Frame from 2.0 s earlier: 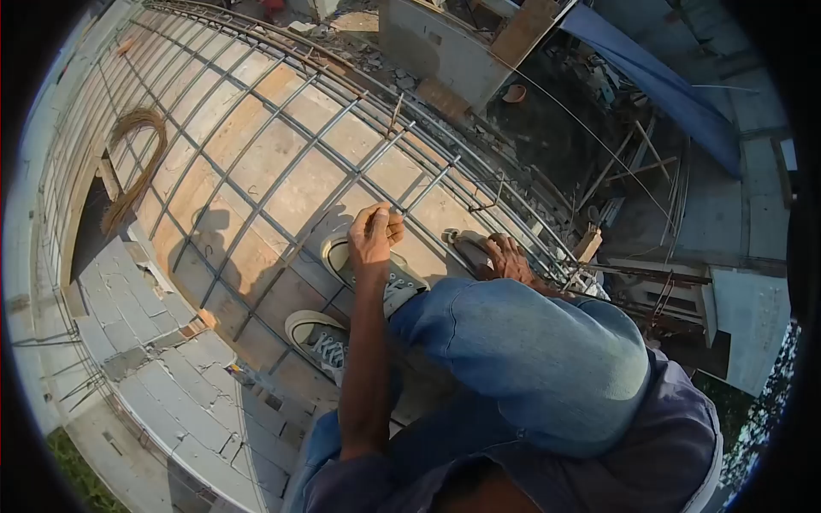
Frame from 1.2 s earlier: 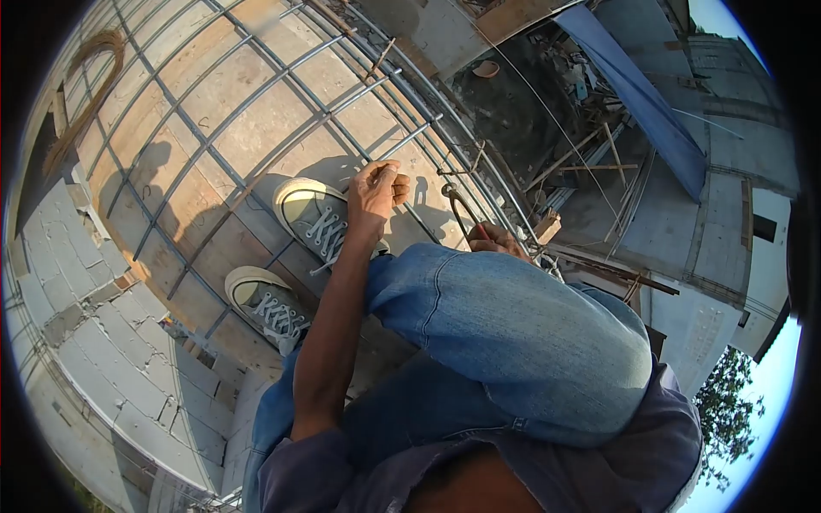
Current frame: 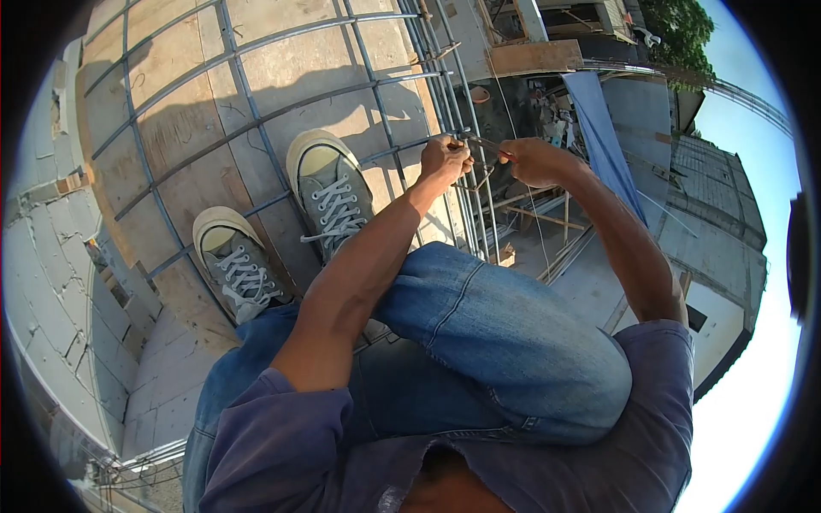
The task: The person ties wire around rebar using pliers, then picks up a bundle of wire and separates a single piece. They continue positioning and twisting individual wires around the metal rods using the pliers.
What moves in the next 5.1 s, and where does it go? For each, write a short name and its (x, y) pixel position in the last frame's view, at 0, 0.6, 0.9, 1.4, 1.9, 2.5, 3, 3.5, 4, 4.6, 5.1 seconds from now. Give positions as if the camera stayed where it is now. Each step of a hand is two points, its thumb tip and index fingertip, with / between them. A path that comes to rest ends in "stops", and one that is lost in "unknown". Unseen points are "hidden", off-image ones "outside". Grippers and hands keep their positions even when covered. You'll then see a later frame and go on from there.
red-handled pliers: (488, 145) (488, 145) (492, 147) (510, 123) (523, 131) (523, 127) (525, 130) (529, 146) (519, 150) (408, 177) (269, 96)
left hand: (469, 148)/(465, 149) (468, 144)/(469, 150) (470, 167)/(465, 139) (506, 142)/(503, 124) (525, 157)/(515, 141) (528, 152)/(516, 141) (531, 157)/(517, 148) (528, 162)/(527, 143) (506, 165)/(515, 128) (413, 133)/(402, 117) (291, 12)/(319, 11)
right hand: (519, 169)/(508, 164) (516, 164)/(516, 160) (511, 162)/(521, 162) (522, 131)/(527, 120) (538, 138)/(544, 138) (543, 134)/(540, 121) (545, 147)/(534, 123) (540, 154)/(553, 163) (543, 172)/(543, 184) (436, 223)/(413, 214) (483, 209)/(483, 200)

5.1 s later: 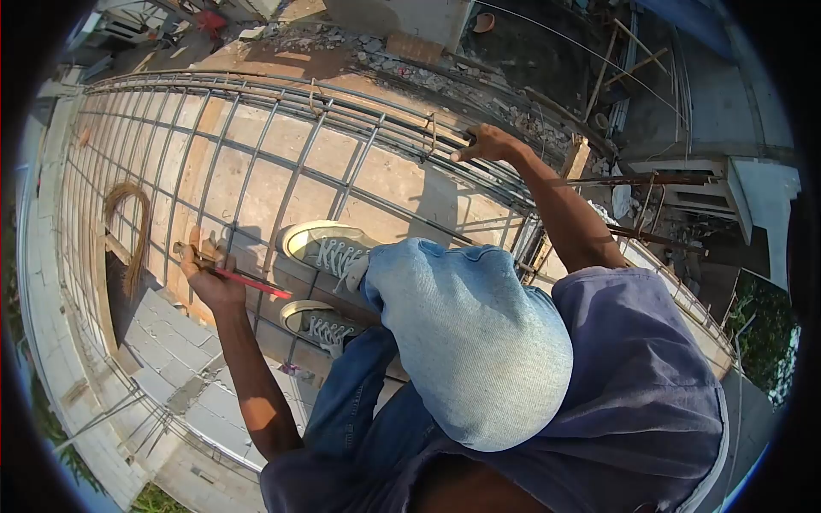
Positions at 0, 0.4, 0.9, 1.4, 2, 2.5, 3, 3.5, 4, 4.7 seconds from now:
red-handled pliers: (221, 269) (222, 294) (223, 285) (230, 275) (247, 270) (246, 276) (245, 257) (228, 352) (270, 357) (218, 313)
left hand: (189, 248)/(199, 226) (188, 270)/(196, 255) (194, 259)/(200, 246) (199, 242)/(206, 234) (216, 238)/(222, 230) (213, 247)/(220, 239) (215, 224)/(222, 217) (231, 330)/(219, 316) (282, 343)/(267, 328) (157, 326)/(161, 295)
right hand: (452, 155)/(466, 139) (450, 161)/(469, 145) (454, 164)/(475, 155) (455, 161)/(475, 148) (467, 133)/(481, 150) (470, 133)/(480, 151) (470, 127)/(481, 145) (468, 129)/(477, 141) (470, 131)/(476, 140) (263, 382)/(231, 351)

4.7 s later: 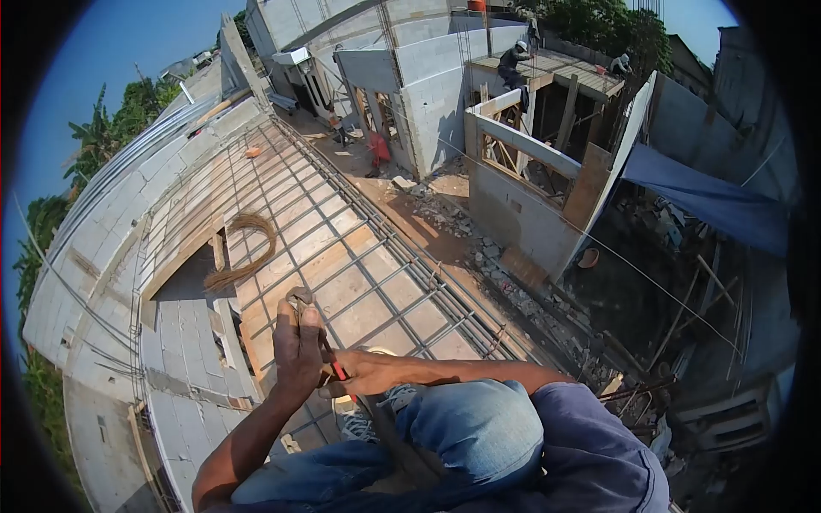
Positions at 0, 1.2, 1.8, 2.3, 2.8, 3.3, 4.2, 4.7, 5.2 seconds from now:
red-handled pliers: (323, 344) (396, 329) stops
short piece of tie wire: hidden (282, 350) (311, 366) (338, 407) (330, 407) (273, 371) (312, 433) (310, 426) (304, 416)
left hand: (312, 312)/(315, 305) (280, 357)/(288, 376) (301, 368)/(305, 385) (328, 413)/(337, 415) (314, 423)/(321, 424) (268, 395)/(275, 401) (310, 445)/(312, 441) (307, 440)/(309, 438) (298, 424)/(299, 427)
right hand: (327, 390)/(313, 367) (394, 343)/(394, 323) (325, 371)/(324, 365) (355, 400)/(347, 405) (351, 390)/(343, 388) (361, 419)/(361, 420) (317, 391)/(312, 389) (315, 410)/(315, 408) (313, 421)/(309, 417)

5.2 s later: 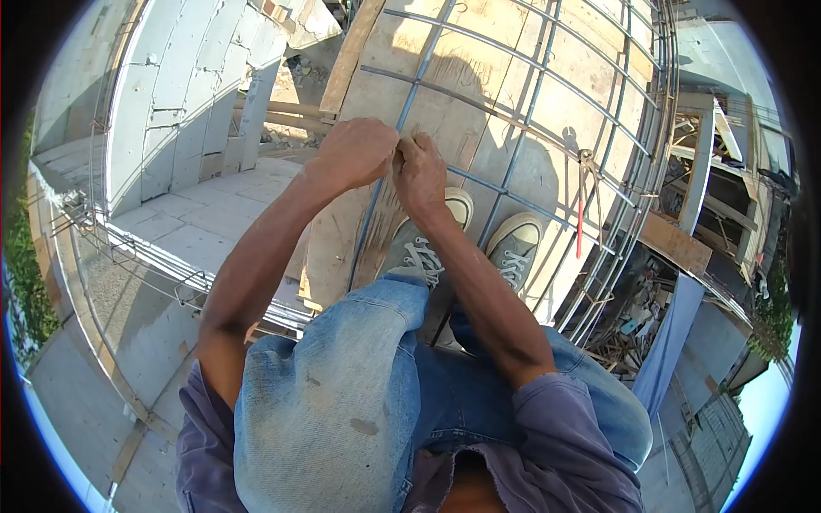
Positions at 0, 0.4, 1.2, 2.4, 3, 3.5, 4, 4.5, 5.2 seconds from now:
red-handled pliers: (588, 192) (588, 192) (588, 192) (545, 165) (406, 127) (389, 125) (382, 128) (379, 138) (381, 131)
short piece of tie wire: (398, 141) (413, 139) hidden hidden (392, 148) (380, 150) hidden hidden (368, 148)
left hand: (380, 148)/(376, 150) (420, 127)/(420, 124) (541, 114)/(529, 115) (371, 141)/(390, 147) (376, 145)/(389, 143) (389, 160)/(385, 143) (384, 157)/(385, 143) (381, 155)/(383, 145) (371, 153)/(370, 150)
right hand: (399, 155)/(401, 146) (395, 166)/(390, 155) (398, 150)/(404, 147) (574, 207)/(563, 192) (440, 134)/(437, 131) (420, 122)/(423, 118) (414, 120)/(416, 113) (411, 136)/(412, 127) (414, 137)/(424, 133)

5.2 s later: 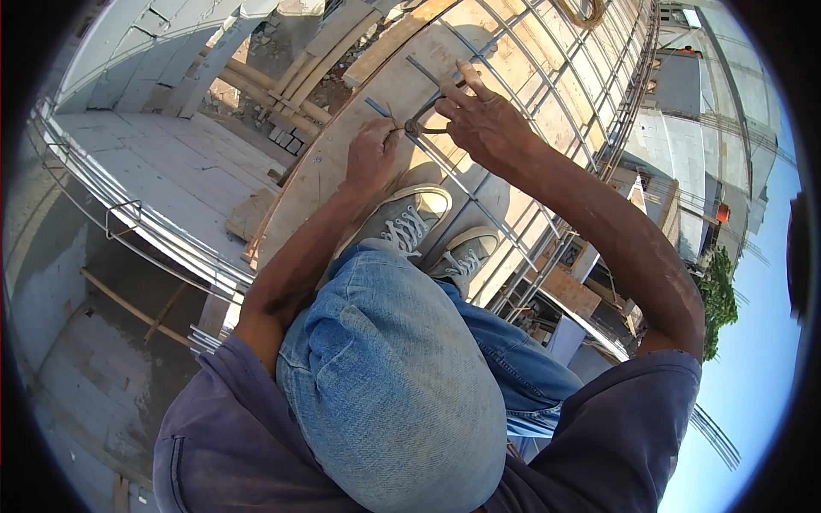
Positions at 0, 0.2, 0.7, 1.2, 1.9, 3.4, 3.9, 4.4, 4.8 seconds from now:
red-handled pliers: (432, 115) (431, 116) (426, 111) (422, 113) (437, 115) (464, 124) (452, 120) (460, 124) (469, 141)
left hand: (397, 129)/(395, 127) (402, 129)/(397, 130) (398, 136)/(398, 132) (401, 128)/(400, 124) (403, 125)/(405, 122) (474, 154)/(469, 137) (476, 141)/(464, 139) (483, 149)/(465, 136) (475, 89)/(472, 78)
right hand: (464, 132)/(469, 132) (463, 130)/(467, 131) (457, 123)/(456, 123) (436, 139)/(438, 132) (466, 117)/(461, 118) (495, 127)/(491, 127) (485, 116)/(482, 104) (490, 131)/(481, 108) (501, 146)/(496, 161)

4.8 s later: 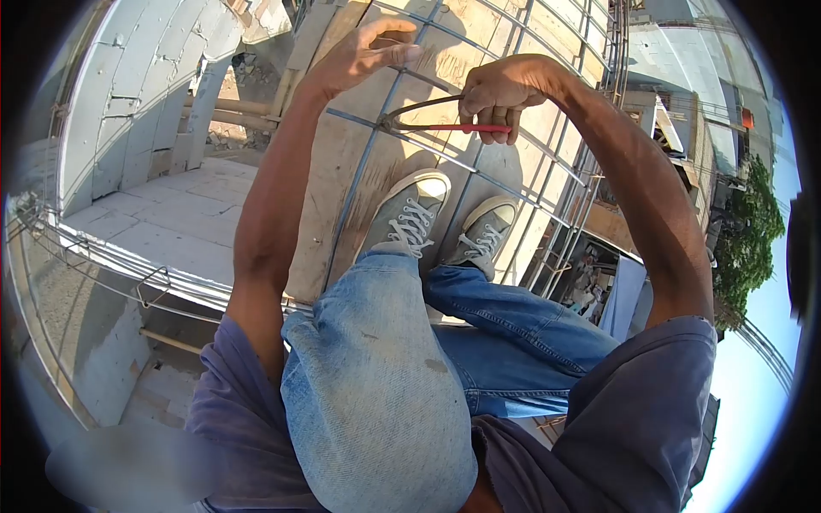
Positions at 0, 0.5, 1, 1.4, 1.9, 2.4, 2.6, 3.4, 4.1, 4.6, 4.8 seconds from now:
red-handled pliers: (439, 117) (382, 171) (411, 148) (448, 116) (450, 127) stops
short piece of tie wire: hidden (351, 143) (347, 128) (343, 120) (424, 181) (453, 149) (444, 81) hidden hidden hidden hidden
short steel rebar rod: hidden hidden hidden hidden hidden hidden hidden (449, 397) (425, 404) (619, 348) (661, 335)
left hand: (414, 64)/(413, 52) (344, 149)/(357, 154) (350, 136)/(362, 140) (342, 132)/(352, 136) (414, 186)/(421, 194) (432, 158)/(430, 164) (433, 89)/(435, 90) (479, 93)/(464, 90) (465, 128)/(452, 126) (476, 91)/(460, 89) (483, 88)/(467, 85)
right hand: (467, 114)/(472, 130) (413, 197)/(414, 201) (465, 176)/(437, 149) (484, 152)/(476, 129) (432, 185)/(430, 182) (480, 149)/(471, 140) (581, 105)/(577, 91) (450, 389)/(449, 392) (423, 398)/(422, 403) (637, 346)/(632, 345) (704, 339)/(700, 337)

